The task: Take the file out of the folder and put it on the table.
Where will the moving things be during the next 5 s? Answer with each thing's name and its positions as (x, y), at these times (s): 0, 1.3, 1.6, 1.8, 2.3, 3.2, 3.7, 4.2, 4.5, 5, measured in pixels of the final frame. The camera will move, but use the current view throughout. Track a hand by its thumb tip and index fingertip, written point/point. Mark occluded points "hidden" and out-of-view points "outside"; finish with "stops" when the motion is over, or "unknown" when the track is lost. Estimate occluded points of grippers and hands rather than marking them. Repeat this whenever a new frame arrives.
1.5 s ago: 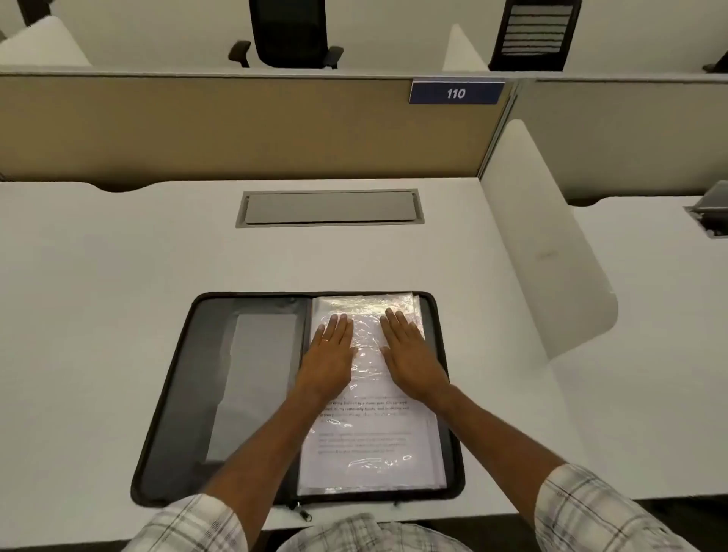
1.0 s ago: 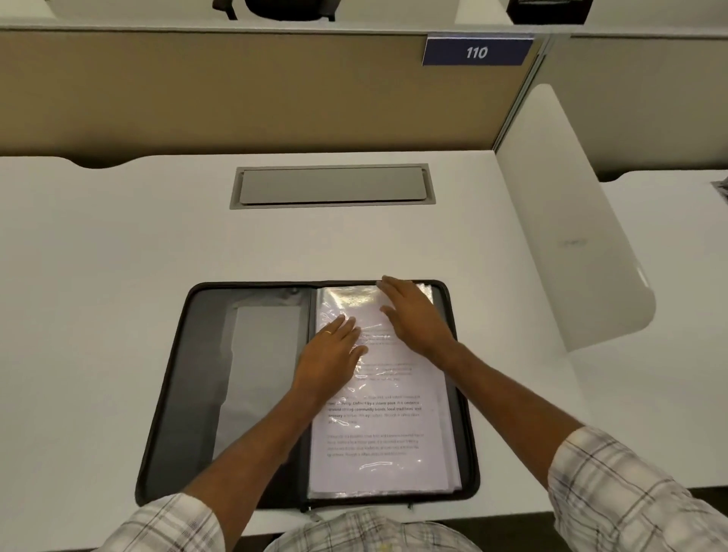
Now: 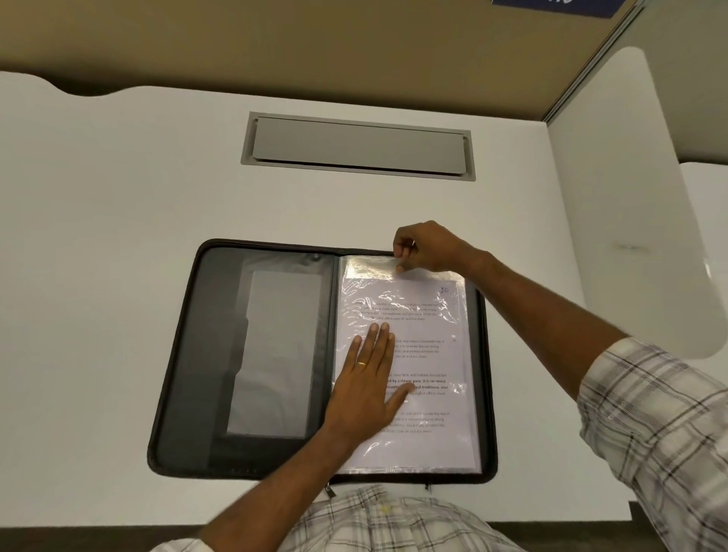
printed paper sheet: (408, 371) (405, 367) (403, 348) (402, 277) (401, 250) (392, 133) (189, 265) (94, 328) (102, 327) (88, 324)
left hand: (411, 382)/(387, 333) (406, 381)/(388, 335) (405, 404)/(391, 351) (404, 415)/(395, 363) (363, 228)/(336, 203) (336, 160)/(331, 154) (128, 298)/(127, 286) (23, 345)/(14, 332) (47, 342)/(28, 313) (139, 334)/(130, 302)
right hand: (401, 271)/(402, 258) (405, 289)/(406, 282) (412, 260)/(414, 253) (413, 215)/(417, 208) (427, 191)/(427, 175) (435, 161)/(438, 146) (253, 276)/(257, 257) (142, 335)/(151, 308) (157, 342)/(145, 332) (312, 350)/(316, 327)

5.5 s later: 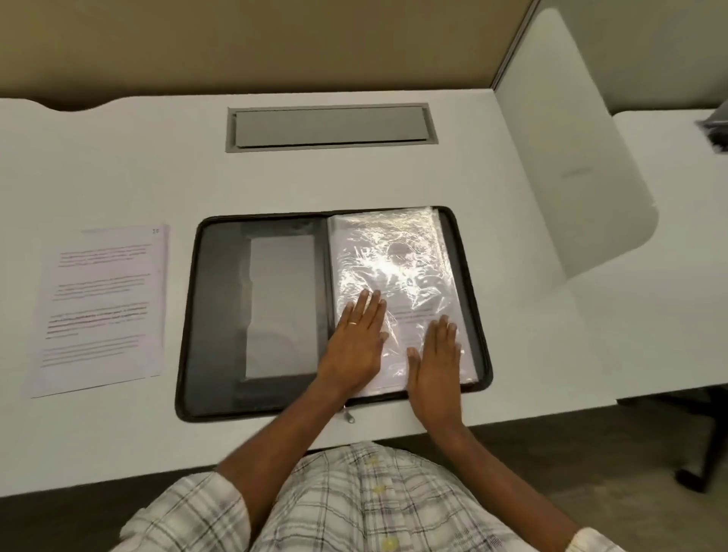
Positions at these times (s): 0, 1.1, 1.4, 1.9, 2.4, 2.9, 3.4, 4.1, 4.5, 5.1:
printed paper sheet: (398, 305) (398, 305) (398, 305) (398, 305) (398, 305) (393, 299) (381, 223) (382, 164) (364, 94) (236, 219)
clear plastic sleeve: (398, 296) (273, 312) stops
left hand: (383, 330)/(379, 297) (252, 298)/(233, 270) (362, 267)/(357, 241) (369, 250)/(353, 240) (369, 247)/(357, 227) (365, 224)/(367, 212) (351, 183)/(333, 165) (341, 174)/(334, 172) (321, 140)/(316, 135) (175, 258)/(167, 252)
right hand: (414, 350)/(437, 324) (394, 317)/(393, 297) (413, 282)/(406, 266) (394, 211)/(384, 209) (383, 224)/(383, 225) (380, 234)/(378, 231) (380, 158)/(380, 160) (414, 156)/(418, 156) (407, 121)/(410, 115) (290, 222)/(284, 216)

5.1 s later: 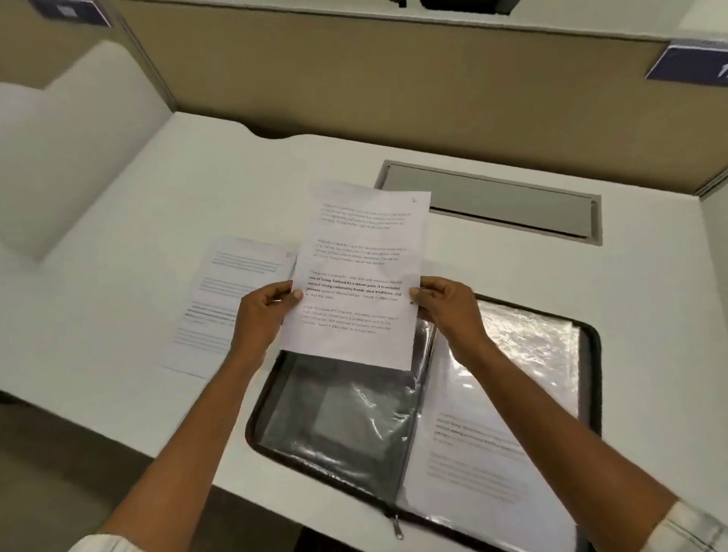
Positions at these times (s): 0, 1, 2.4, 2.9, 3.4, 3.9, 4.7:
printed paper sheet: (357, 277) (224, 325) (214, 309) stops
clear plastic sleeve: (496, 419) (496, 419) (362, 374) (359, 374) stops
left hand: (294, 295)/(290, 286) (175, 342)/(177, 315) (342, 371)/(329, 311) (318, 368)/(328, 334) (478, 355)/(477, 319) (482, 355)/(483, 308) (489, 349)/(497, 309)
right hand: (407, 297)/(403, 287) (288, 340)/(296, 323) (363, 480)/(351, 440) (467, 479)/(497, 442) (540, 407)/(544, 377) (520, 314)/(508, 309) (516, 343)/(514, 332)

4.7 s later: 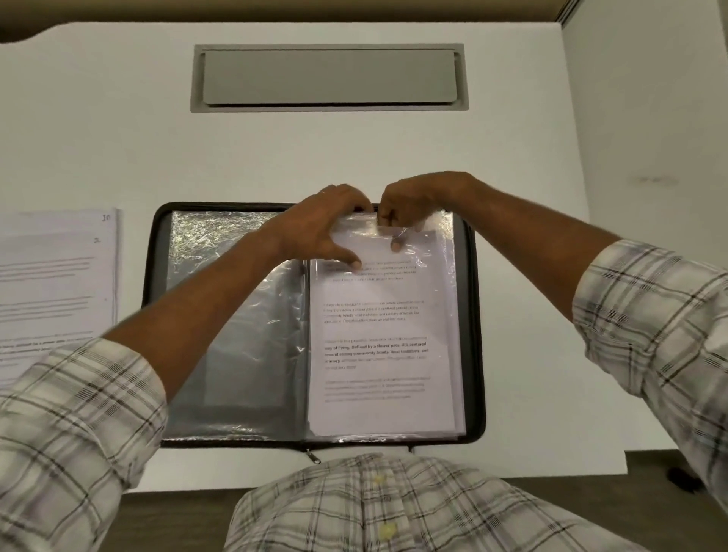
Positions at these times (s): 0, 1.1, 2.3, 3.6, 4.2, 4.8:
printed paper sheet: (380, 332) (366, 176) (131, 311) (59, 319) stops
clear plastic sleeve: (380, 323) (386, 325) (386, 325) (386, 325) (254, 329) (237, 325)
left hand: (363, 266)/(366, 218) (319, 152)/(312, 148) (12, 328)/(6, 318) (234, 382)/(238, 342) (191, 333)/(215, 309) (223, 313)/(214, 273)
right hand: (394, 247)/(393, 235) (414, 165)/(420, 155) (141, 314)/(155, 287) (377, 387)/(402, 366) (241, 441)/(273, 353) (388, 368)/(391, 338)

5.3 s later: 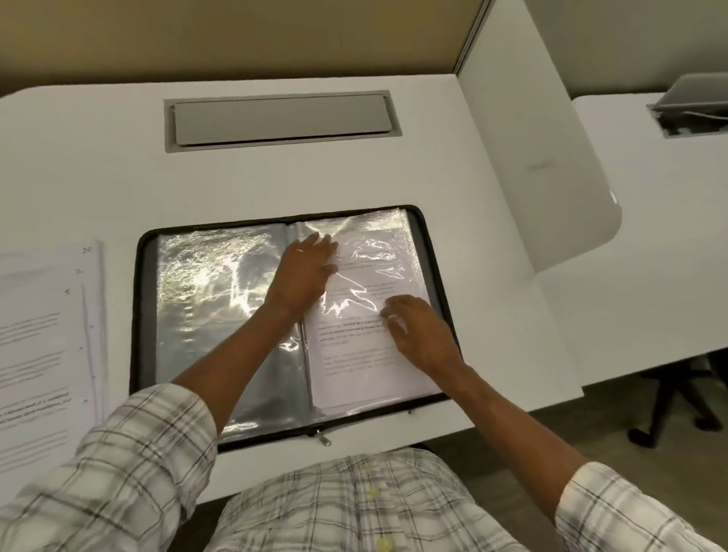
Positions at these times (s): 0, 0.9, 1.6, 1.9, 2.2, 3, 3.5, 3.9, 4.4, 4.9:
printed paper sheet: (371, 321) (364, 313) (356, 268) (347, 221) (338, 210) (310, 111) (130, 284) (28, 384) (25, 392) (3, 396)
left hand: (334, 268)/(333, 241) (352, 252)/(342, 233) (337, 199)/(327, 189) (312, 176)/(292, 174) (297, 164)/(278, 161) (255, 150)/(254, 149) (50, 333)/(51, 324) outside outside (209, 374)/(219, 344)
right hand: (390, 315)/(385, 307) (368, 227)/(363, 230) (356, 195)/(354, 188) (356, 140)/(358, 137) (374, 194)/(377, 187) (362, 146)/(361, 135) (201, 298)/(190, 288) (85, 399)/(85, 378) (50, 405)/(67, 357) (308, 339)/(318, 314)

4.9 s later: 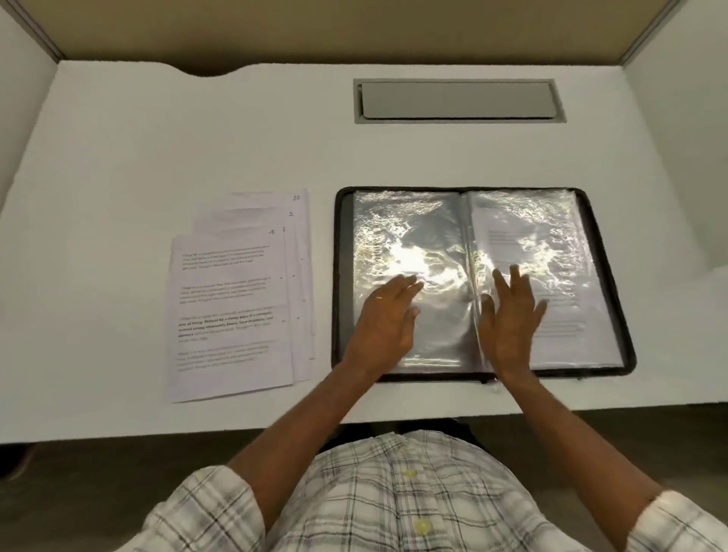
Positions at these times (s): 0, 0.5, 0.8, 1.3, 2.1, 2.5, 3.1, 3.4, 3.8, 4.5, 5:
printed paper sheet: (544, 285) (544, 285) (544, 285) (544, 285) (544, 285) (544, 285) (545, 280) (546, 280) (545, 278) (537, 257) (531, 249)
clear plastic sleeve: (540, 278) (542, 278) (451, 262) (411, 284) (408, 279) stops
left hand: (412, 309)/(418, 286) (450, 307)/(451, 286) (458, 249)/(459, 272) (392, 249)/(376, 218) (504, 229)/(496, 225) (518, 223)/(509, 211) (505, 190)/(507, 183) (503, 197)/(506, 184) (509, 208)/(512, 202) (513, 207)/(508, 188) (511, 193)/(506, 189)
right hand: (489, 295)/(497, 275) (544, 316)/(561, 278) (476, 321)/(504, 263) (529, 286)/(525, 266) (570, 218)/(563, 212) (540, 193)/(531, 205) (533, 213)/(531, 208) (531, 217)/(526, 211) (529, 205)/(539, 199) (543, 208)/(536, 187) (542, 199)/(537, 187)

